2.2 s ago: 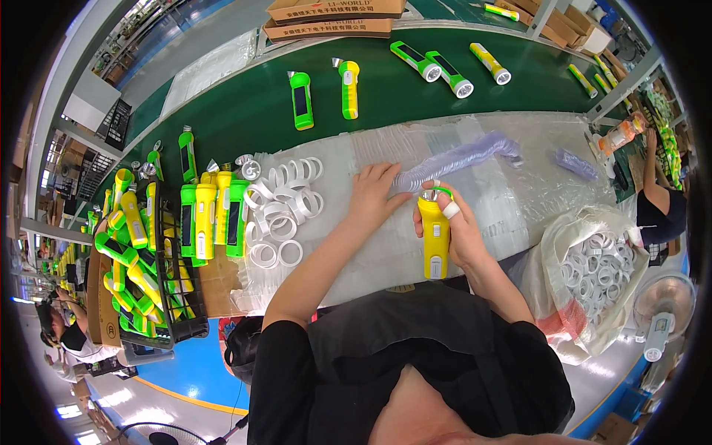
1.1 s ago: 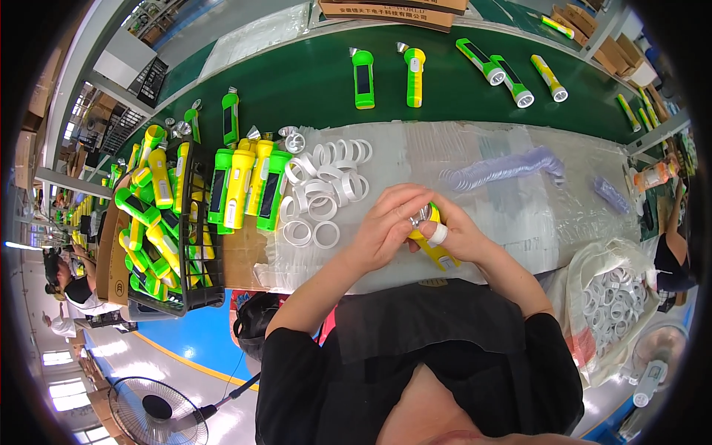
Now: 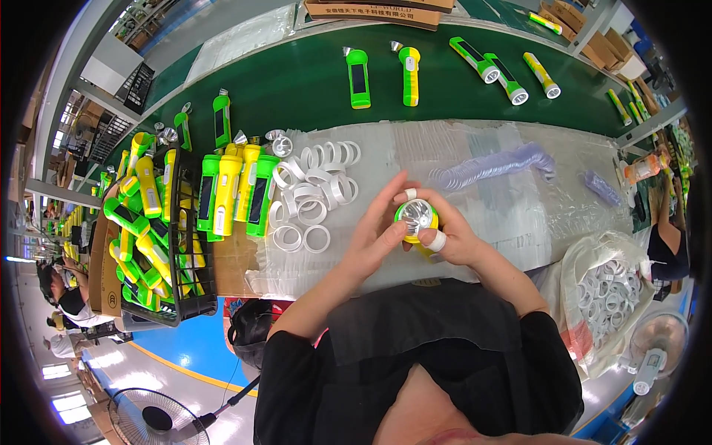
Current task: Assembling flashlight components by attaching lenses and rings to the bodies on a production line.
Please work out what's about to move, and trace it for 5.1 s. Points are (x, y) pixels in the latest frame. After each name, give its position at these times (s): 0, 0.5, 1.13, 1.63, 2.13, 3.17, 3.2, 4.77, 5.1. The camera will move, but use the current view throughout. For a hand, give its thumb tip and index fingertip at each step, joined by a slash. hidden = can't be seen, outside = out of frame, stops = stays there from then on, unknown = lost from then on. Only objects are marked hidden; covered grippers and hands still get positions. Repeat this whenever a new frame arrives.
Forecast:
yellow and green flashlight: (418, 226) (422, 231) (427, 231) (425, 233) (423, 234) (414, 225) (416, 224) (434, 223) (438, 225)
clear plastic lens: (416, 216) (414, 226) (417, 227) (414, 235) (414, 234) (413, 220) (417, 217) (442, 202) (445, 205)
left hand: (405, 223)/(407, 176) (420, 232)/(430, 207) (422, 239)/(431, 204) (432, 264)/(432, 217) (432, 268)/(431, 204) (416, 215)/(415, 177) (412, 213)/(413, 177) (408, 210)/(396, 165) (411, 180)/(416, 177)
right hand: (418, 236)/(400, 194) (410, 244)/(402, 209) (417, 237)/(406, 203) (413, 241)/(402, 211) (413, 239)/(401, 200) (409, 243)/(398, 198) (407, 242)/(399, 198) (441, 211)/(430, 183) (443, 216)/(434, 186)

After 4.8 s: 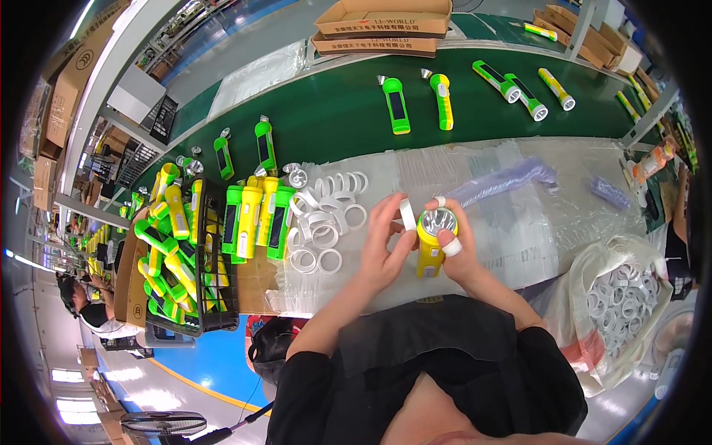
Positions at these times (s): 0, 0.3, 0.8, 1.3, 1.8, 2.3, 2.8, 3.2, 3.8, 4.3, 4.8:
yellow and green flashlight: (432, 241) (435, 243) (433, 239) (429, 229) (432, 224) (428, 227) (428, 226) (430, 227) (414, 215) (422, 223) (426, 222)
white plastic ring: (407, 215) (414, 223) (418, 211) (417, 200) (187, 73) hidden hidden hidden hidden hidden hidden
white plastic ring: hidden hidden hidden hidden hidden hidden (359, 181) (365, 182) (393, 195) (421, 193) (434, 194)
clear plastic lens: (438, 221) (440, 224) (441, 212) (438, 194) (436, 197) (433, 206) (433, 218) (433, 219) (427, 204) (422, 192) (434, 193)
left hand: (409, 231)/(394, 191) (408, 204)/(413, 201) (416, 227)/(414, 206) (391, 197)/(412, 198) (209, 80)/(179, 78) outside (363, 183)/(350, 155) (367, 193)/(363, 169) (405, 224)/(396, 197) (420, 226)/(415, 194) (443, 216)/(428, 192)
right hand: (436, 230)/(427, 205) (438, 234)/(431, 208) (438, 215)/(432, 195) (446, 192)/(428, 181) (439, 200)/(430, 181) (432, 214)/(425, 191) (437, 230)/(424, 201) (434, 232)/(424, 201) (400, 208)/(400, 180) (432, 208)/(429, 175) (447, 212)/(441, 187)

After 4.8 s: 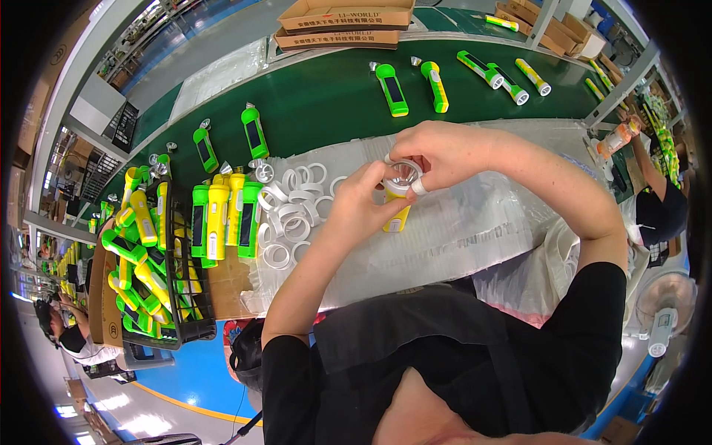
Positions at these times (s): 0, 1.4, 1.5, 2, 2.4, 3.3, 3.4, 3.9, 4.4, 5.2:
yellow and green flashlight: (397, 205) (398, 212) (399, 212) (398, 196) (416, 240) (361, 53) (376, 75) stops
yellow and green flashlight: (436, 87) (436, 87) (436, 87) (436, 87) (436, 87) (441, 88) (427, 103) (420, 246) (446, 236) (446, 228)
white plastic ring: (403, 176) (399, 167) (399, 169) (391, 163) (388, 215) (376, 99) (375, 89) stops
clear plastic lens: (403, 176) (400, 170) (399, 169) (391, 161) (388, 214) (376, 100) (375, 90) stops
left hand: (414, 197)/(397, 175) (412, 189)/(395, 166) (409, 188)/(392, 167) (400, 183)/(379, 163) (396, 231)/(383, 210) (380, 80)/(362, 72) (380, 92)/(373, 94) (395, 231)/(412, 212) (410, 198)/(401, 169) (401, 210)/(394, 179)
right hand: (417, 192)/(410, 168) (401, 179)/(432, 154) (391, 182)/(421, 156) (387, 193)/(402, 163) (396, 283)/(391, 272) (424, 92)/(430, 68) (412, 121)/(419, 90) (386, 236)/(378, 217) (438, 208)/(422, 199) (435, 209)/(421, 196)

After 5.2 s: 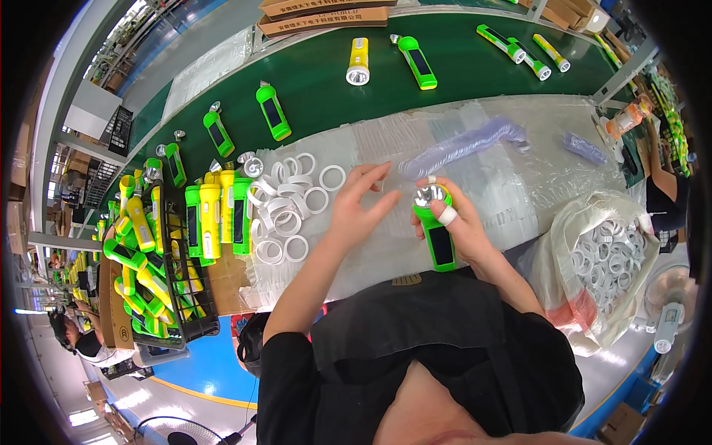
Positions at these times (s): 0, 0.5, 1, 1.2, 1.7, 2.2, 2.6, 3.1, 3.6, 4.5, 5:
yellow and green flashlight: (437, 229) (399, 244) (377, 195) (380, 191) (385, 200) (393, 204) (400, 211) (404, 209) (380, 196) (355, 39) (374, 47)
yellow and green flashlight: (418, 62) (418, 62) (418, 62) (418, 62) (418, 62) (418, 62) (418, 62) (418, 62) (418, 62) (430, 45) (400, 157)
white plastic ring: (333, 177) (333, 177) (334, 175) (332, 147) (365, 173) (395, 171) (399, 173) (407, 168) (364, 173) (360, 58) (376, 61)
clear plastic lens: (393, 179) (385, 176) (376, 171) (375, 171) (385, 170) (395, 170) (399, 171) (407, 164) (364, 168) (371, 104) (376, 62)
left hand: (397, 198)/(388, 165) (383, 220)/(395, 196) (342, 189)/(339, 165) (348, 170)/(343, 153) (378, 200)/(371, 172) (405, 190)/(391, 165) (410, 191)/(398, 167) (416, 185)/(406, 159) (387, 167)/(366, 162) (387, 57)/(372, 47) (371, 142)/(378, 133)
right hand: (431, 198)/(418, 183) (382, 222)/(369, 206) (376, 175)/(366, 155) (372, 177)/(365, 157) (377, 181)/(367, 137) (411, 182)/(404, 162) (400, 185)/(417, 153) (413, 177)/(436, 148) (362, 216)/(377, 192) (425, 56)/(434, 38) (386, 177)/(398, 135)

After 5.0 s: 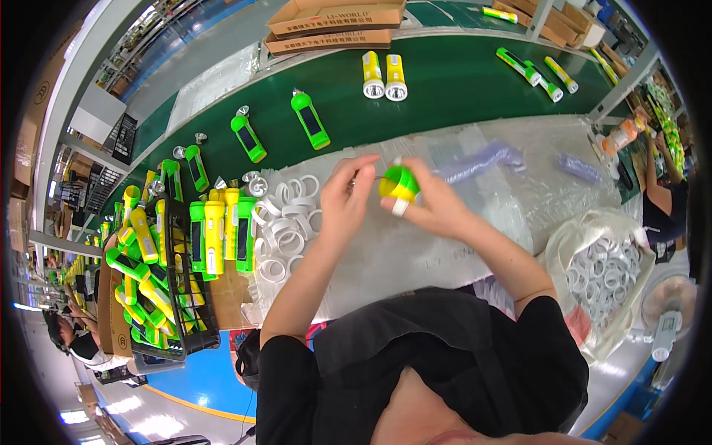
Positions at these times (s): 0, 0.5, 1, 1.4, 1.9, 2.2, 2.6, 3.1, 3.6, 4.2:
yellow and green flashlight: (400, 187) (434, 252) (433, 251) (401, 263) (375, 227) (376, 218) (378, 221) (390, 227) stops
white plastic ring: hidden (317, 223) (317, 223) (317, 223) (323, 217) (326, 214) (357, 198) (389, 199) (394, 194) (399, 199)
clear plastic lens: hidden hidden (404, 202) (392, 202) (376, 202) (376, 200) (383, 196) (391, 191) (396, 185) (401, 188)
left hand: (373, 169)/(380, 160) (414, 199)/(402, 170) (406, 221)/(405, 188) (378, 239)/(391, 212) (355, 211)/(347, 180) (333, 231)/(326, 221) (365, 224)/(361, 200) (392, 226)/(387, 193) (407, 214)/(397, 188) (408, 211)/(399, 185)
right hand: (386, 203)/(399, 162) (433, 213)/(419, 202) (425, 220)/(413, 207) (388, 235)/(376, 219) (373, 210)/(359, 192) (370, 211)/(361, 188) (366, 216)/(358, 192) (407, 209)/(396, 181) (399, 215)/(409, 180) (391, 220)/(413, 180)

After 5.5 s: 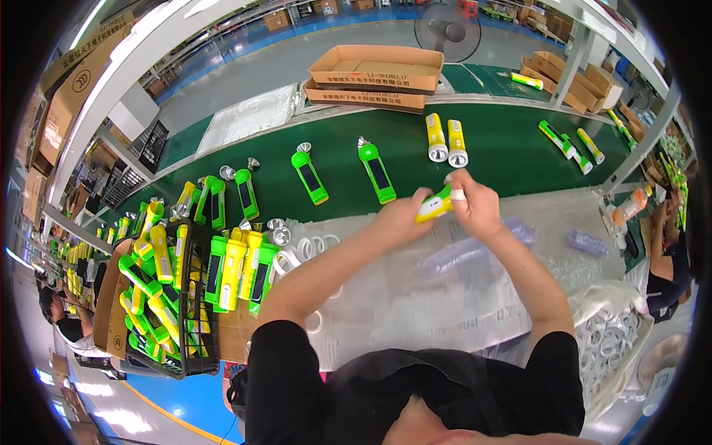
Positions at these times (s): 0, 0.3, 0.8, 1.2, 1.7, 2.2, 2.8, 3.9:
yellow and green flashlight: (438, 204) (487, 124) (498, 140) stops
yellow and green flashlight: (377, 174) (377, 174) (385, 167) (407, 245) (437, 324) (445, 327) (408, 337) (398, 287)
white plastic ring: (456, 188) (506, 140) (510, 155) stops
clear plastic lens: hidden hidden hidden hidden hidden (419, 259) hidden (400, 257)
left hand: (433, 228)/(431, 196) (361, 148)/(380, 125) (358, 148)/(361, 138) (385, 225)/(394, 210) (424, 272)/(420, 245) (421, 268)/(420, 243) (391, 314)/(404, 298) (376, 298)/(372, 286)
right hand: (451, 190)/(453, 185) (499, 136)/(513, 136) (370, 180)/(381, 145) (381, 243)/(385, 218) (437, 287)/(426, 278) (448, 289)/(434, 280) (395, 313)/(383, 301) (396, 263)/(391, 240)

